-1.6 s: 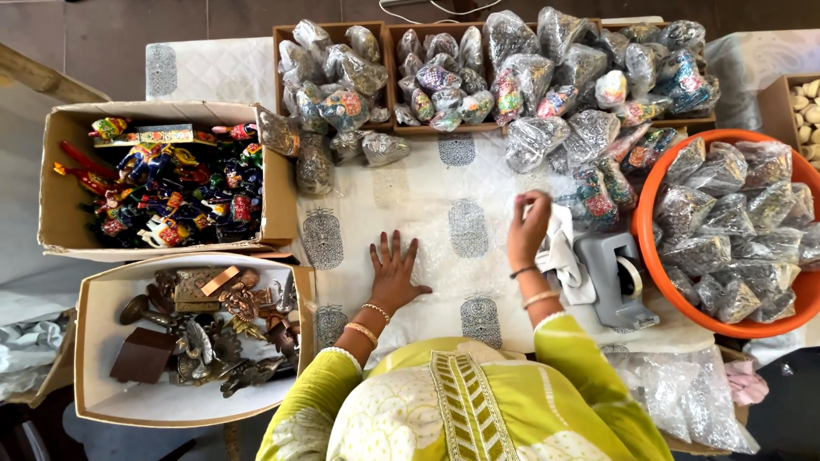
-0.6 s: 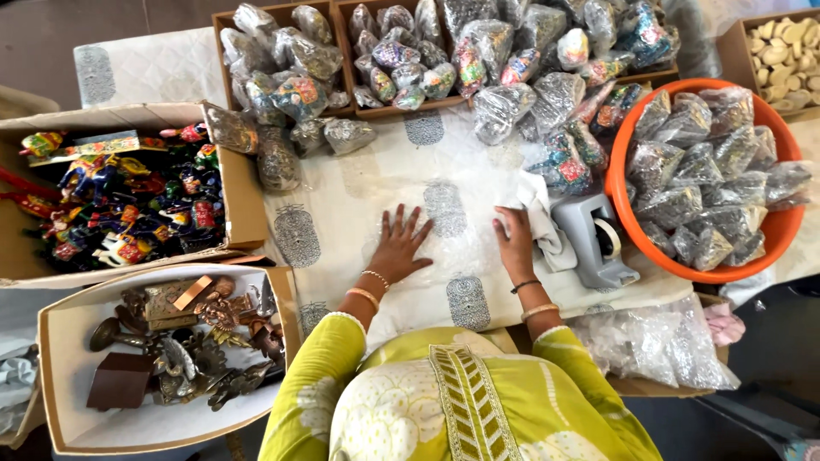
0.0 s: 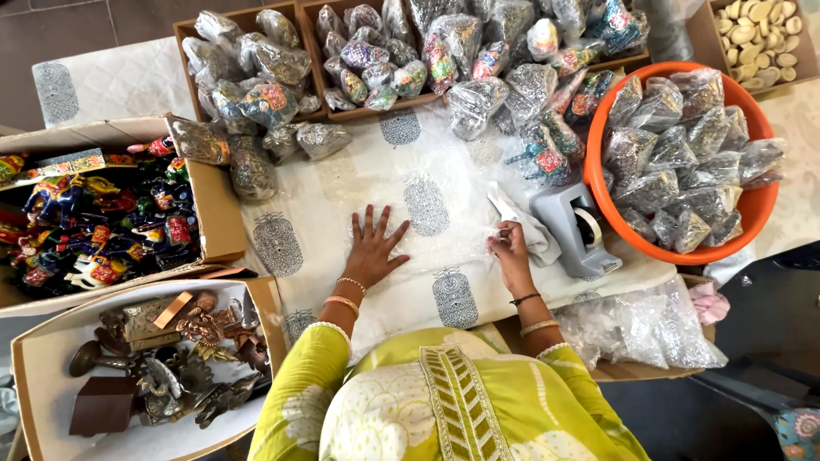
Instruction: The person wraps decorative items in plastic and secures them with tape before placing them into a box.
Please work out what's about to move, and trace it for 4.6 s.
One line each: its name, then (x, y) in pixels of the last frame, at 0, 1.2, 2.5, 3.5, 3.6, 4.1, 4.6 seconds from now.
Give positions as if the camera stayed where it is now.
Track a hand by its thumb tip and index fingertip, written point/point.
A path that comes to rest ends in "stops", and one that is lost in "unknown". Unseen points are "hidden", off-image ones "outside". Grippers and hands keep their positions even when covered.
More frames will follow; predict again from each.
left hand: (411, 257)/(408, 220) (428, 261)/(427, 213) (425, 261)/(426, 217) (394, 257)/(388, 221) (386, 260)/(379, 224) (398, 287)/(394, 277) (390, 290)/(385, 289)
right hand: (491, 239)/(500, 225) (508, 259)/(514, 232) (487, 228)/(493, 222) (458, 243)/(455, 217) (461, 238)/(453, 218) (418, 259)/(411, 230) (420, 259)/(414, 226)

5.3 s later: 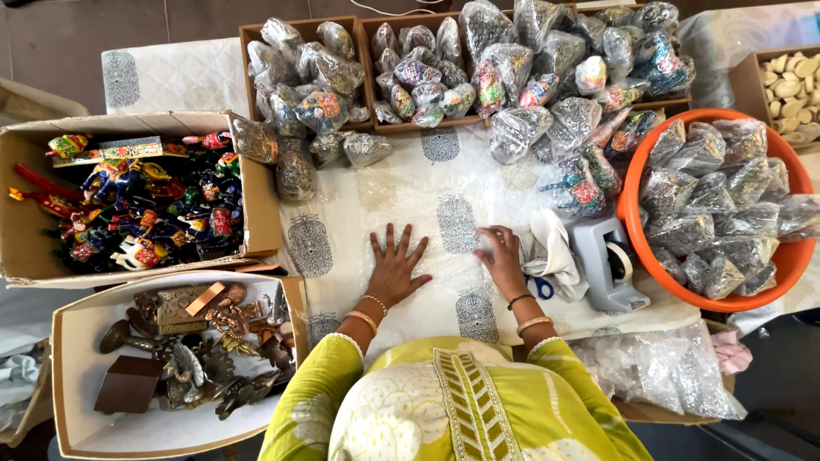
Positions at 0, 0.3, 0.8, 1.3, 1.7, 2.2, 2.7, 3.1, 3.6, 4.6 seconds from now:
blue-handled scissors: (541, 284) (541, 284) (541, 284) (541, 284) (541, 284) (523, 278) (521, 279) (514, 308) (508, 306) (491, 307)
left hand: (432, 277)/(426, 237) (432, 276)/(425, 236) (433, 276)/(425, 235) (433, 276)/(424, 235) (431, 267)/(425, 232) (468, 287)/(485, 266) (478, 271)/(484, 256) (480, 280)/(488, 241) (484, 275)/(485, 233) (484, 275)/(485, 233)
right hand: (476, 252)/(479, 231) (480, 248)/(490, 234) (494, 250)/(501, 246) (500, 245)/(504, 239) (492, 276)/(498, 271) (527, 291)/(533, 275) (507, 294)/(529, 276) (514, 313)/(520, 296) (499, 329)/(513, 300) (483, 320)/(487, 304)

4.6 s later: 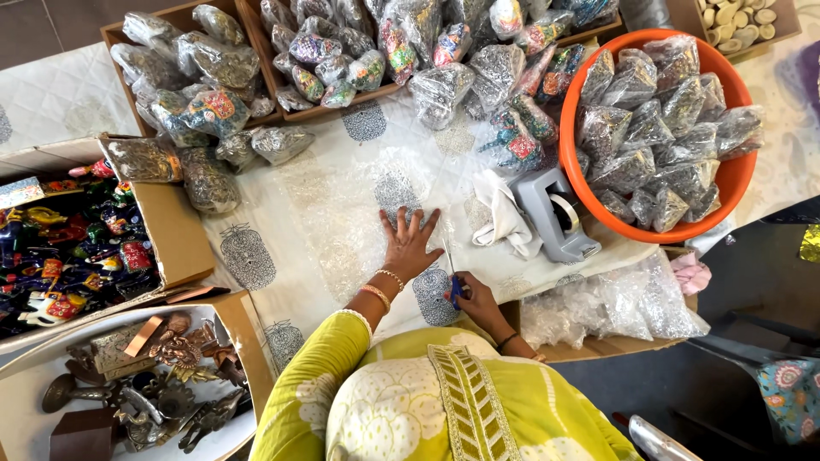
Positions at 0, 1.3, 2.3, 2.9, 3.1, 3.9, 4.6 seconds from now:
clear bubble wrap sheet: (378, 220) (377, 224) (358, 219) stops
clear bubble wrap offcut: hidden hidden (468, 194) (494, 181) (500, 188) (596, 292) hidden
blue-handled scissors: (455, 283) (455, 252) (467, 233) stops
left hand: (442, 253)/(435, 210) (442, 256)/(430, 207) (412, 257)/(409, 236) (399, 257)/(394, 231) (415, 253)/(453, 238) (429, 259)/(434, 232) (404, 269)/(404, 245)
right hand: (450, 297)/(452, 279) (444, 260)/(450, 248) (461, 219)/(457, 194) (515, 204)/(516, 200) (505, 200)/(508, 196) (609, 283)/(612, 286) (498, 285)/(495, 280)

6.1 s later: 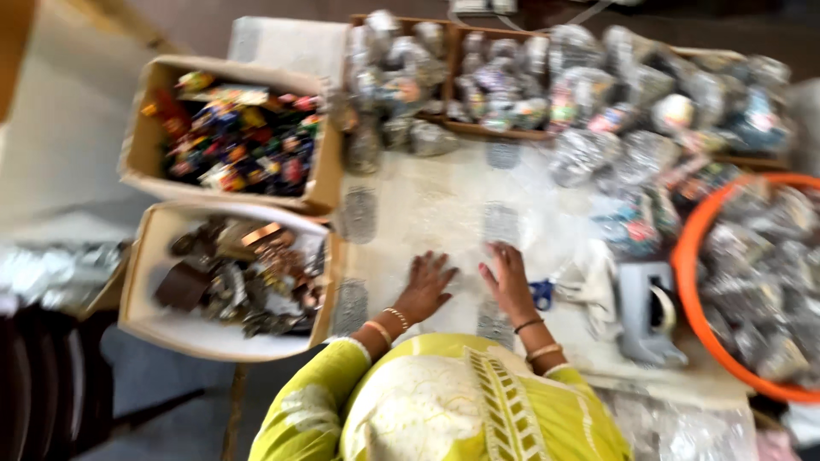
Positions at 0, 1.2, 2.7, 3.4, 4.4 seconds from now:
white painted elephant figurine: (224, 179) (224, 179) (224, 179) (224, 179) (218, 157)
left hand: (446, 294)/(450, 265) (237, 250)/(221, 237) (240, 171)/(200, 156) (197, 170)/(162, 149) (235, 158)/(208, 133)

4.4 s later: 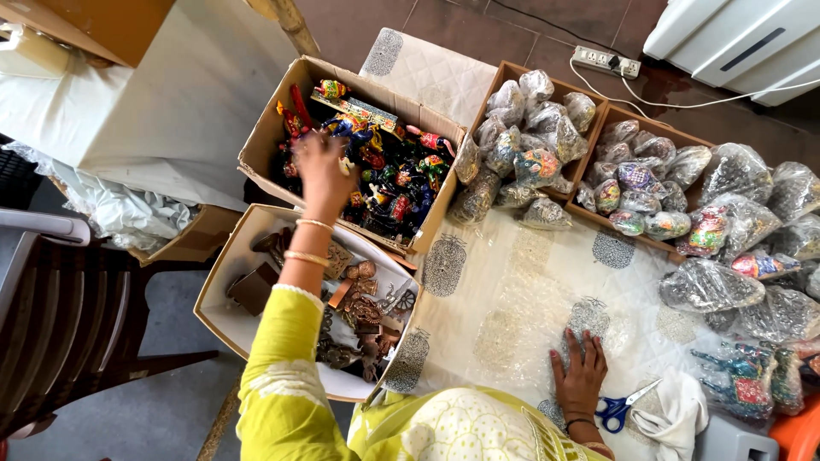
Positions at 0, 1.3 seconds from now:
left hand: (358, 170)/(344, 140) (497, 313)/(517, 309)

